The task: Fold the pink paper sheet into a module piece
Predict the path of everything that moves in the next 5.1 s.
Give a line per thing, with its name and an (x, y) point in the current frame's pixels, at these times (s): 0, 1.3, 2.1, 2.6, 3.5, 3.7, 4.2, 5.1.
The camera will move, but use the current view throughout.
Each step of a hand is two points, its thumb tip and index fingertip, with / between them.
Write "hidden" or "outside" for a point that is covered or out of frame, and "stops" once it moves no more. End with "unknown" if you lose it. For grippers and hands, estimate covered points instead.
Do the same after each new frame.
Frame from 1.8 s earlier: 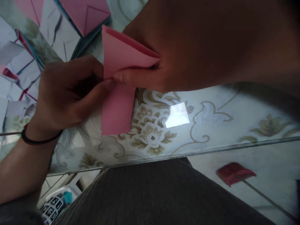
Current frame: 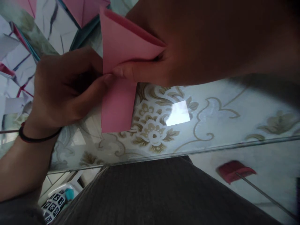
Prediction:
folded pink paper sheet: (121, 74) (115, 96) (114, 95) (113, 95) (112, 95) (113, 95) (114, 95) (115, 93)
left hand: (112, 80)/(108, 85) (106, 78)/(101, 88) (104, 78)/(100, 90) (102, 77)/(98, 89) (102, 77)/(96, 91) (103, 77)/(96, 91) (104, 77)/(101, 88) (108, 75)/(104, 89)
right hand: (120, 60)/(135, 34) (111, 73)/(131, 75) (108, 72)/(124, 79) (107, 71)/(128, 77) (107, 72)/(128, 77) (108, 73)/(128, 76) (110, 72)/(129, 76) (114, 72)/(132, 73)

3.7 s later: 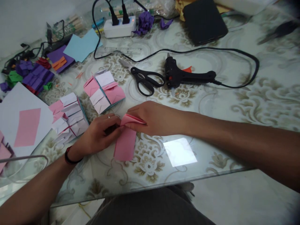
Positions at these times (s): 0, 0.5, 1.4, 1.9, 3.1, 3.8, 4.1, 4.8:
left hand: (123, 127)/(118, 133) (124, 127)/(121, 132) (126, 127)/(122, 132) (125, 127)/(123, 132) (126, 127)/(122, 132) stops
right hand: (126, 125)/(135, 127) (127, 125)/(136, 127) (128, 124)/(137, 125) (128, 125)/(136, 126) (127, 124)/(134, 124) (128, 124)/(140, 124) (128, 123)/(140, 122) (127, 123)/(139, 121)

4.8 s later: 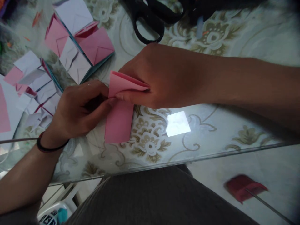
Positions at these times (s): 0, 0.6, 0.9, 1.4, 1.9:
folded pink paper sheet: (121, 107) (122, 104) (122, 102) (122, 100) (123, 99)
right hand: (115, 95)/(134, 91) (116, 91)/(138, 89) (114, 91)/(137, 88) (119, 93)/(142, 82) (122, 93)/(131, 71)

